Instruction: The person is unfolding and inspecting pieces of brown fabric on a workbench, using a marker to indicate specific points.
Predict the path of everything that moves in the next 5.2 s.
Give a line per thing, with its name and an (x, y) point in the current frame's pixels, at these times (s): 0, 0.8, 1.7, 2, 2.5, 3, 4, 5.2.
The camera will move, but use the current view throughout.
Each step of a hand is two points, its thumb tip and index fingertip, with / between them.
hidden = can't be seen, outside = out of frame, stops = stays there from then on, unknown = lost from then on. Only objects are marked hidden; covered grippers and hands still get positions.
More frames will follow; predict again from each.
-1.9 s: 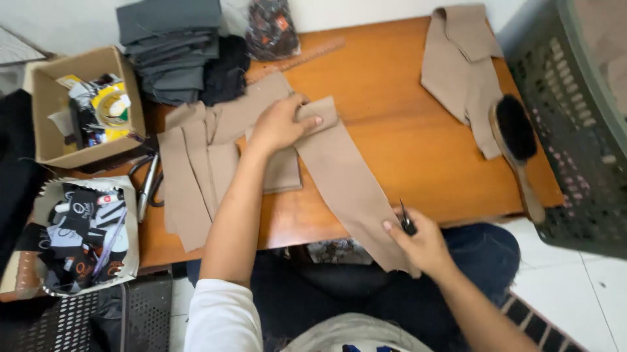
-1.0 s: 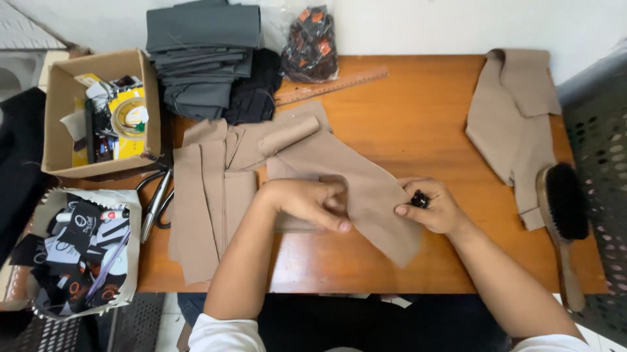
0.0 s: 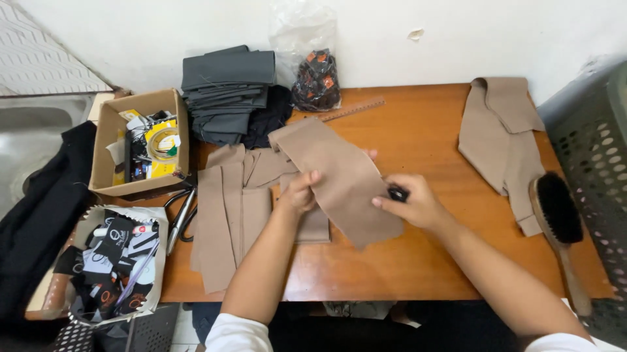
long brown fabric strip: (338, 176) (340, 160) (336, 160) (333, 160) (334, 162) stops
small black thread snips: (397, 193) (393, 184) (378, 176) (374, 187) stops
left hand: (317, 174)/(332, 158) (354, 170)/(349, 154) (350, 157)/(337, 144) (358, 159)/(345, 149) (363, 162)/(347, 153) (365, 162)/(350, 154) stops
right hand: (373, 203)/(387, 199) (376, 188)/(386, 186) (374, 158)/(357, 169) (372, 166)/(364, 191) (371, 166)/(353, 184) (375, 174)/(355, 190) (373, 172)/(352, 191) (378, 171)/(362, 193)

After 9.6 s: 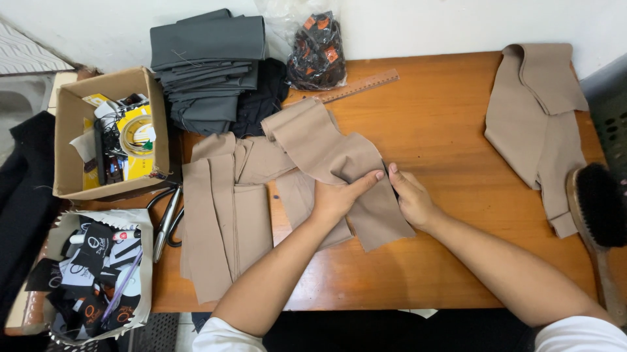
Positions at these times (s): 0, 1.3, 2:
right hand: (394, 164)/(374, 192) (393, 162)/(379, 194) (394, 161)/(382, 182)

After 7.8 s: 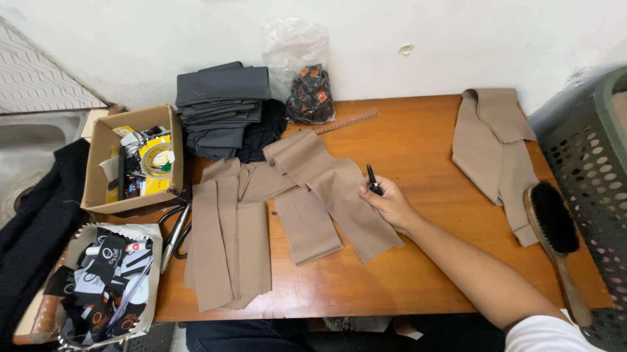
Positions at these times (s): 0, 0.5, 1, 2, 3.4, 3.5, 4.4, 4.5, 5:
long brown fabric strip: (338, 188) (338, 189) (338, 193) (342, 171) (336, 173) stops
right hand: (360, 187)/(363, 190) (358, 191)/(361, 189) (357, 199)/(361, 203) (364, 185)/(369, 183) (371, 178)/(361, 185) (369, 179)/(360, 186) (371, 179)/(360, 190) stops

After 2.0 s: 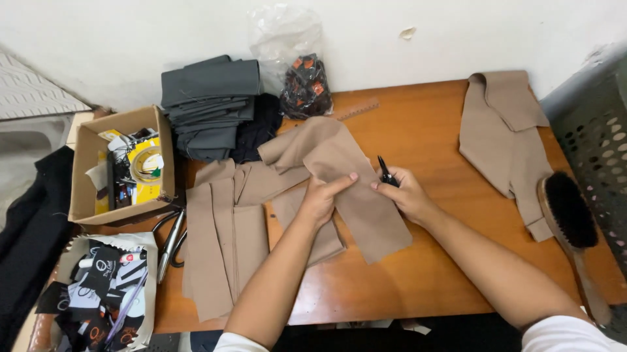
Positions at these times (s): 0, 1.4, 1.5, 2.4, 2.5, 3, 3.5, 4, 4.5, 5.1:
small black thread snips: (386, 174) (380, 186) (379, 187) (381, 190) (380, 190) (379, 190) (381, 193) (378, 191) (380, 192) (383, 193)
right hand: (367, 185)/(372, 183) (374, 177)/(364, 185) (373, 178)/(362, 186) (375, 178)/(363, 190) (374, 179)/(360, 192) (373, 176)/(358, 192) (370, 178)/(363, 189) (374, 175)/(359, 195) (374, 176)/(361, 196) (378, 178)/(369, 194)

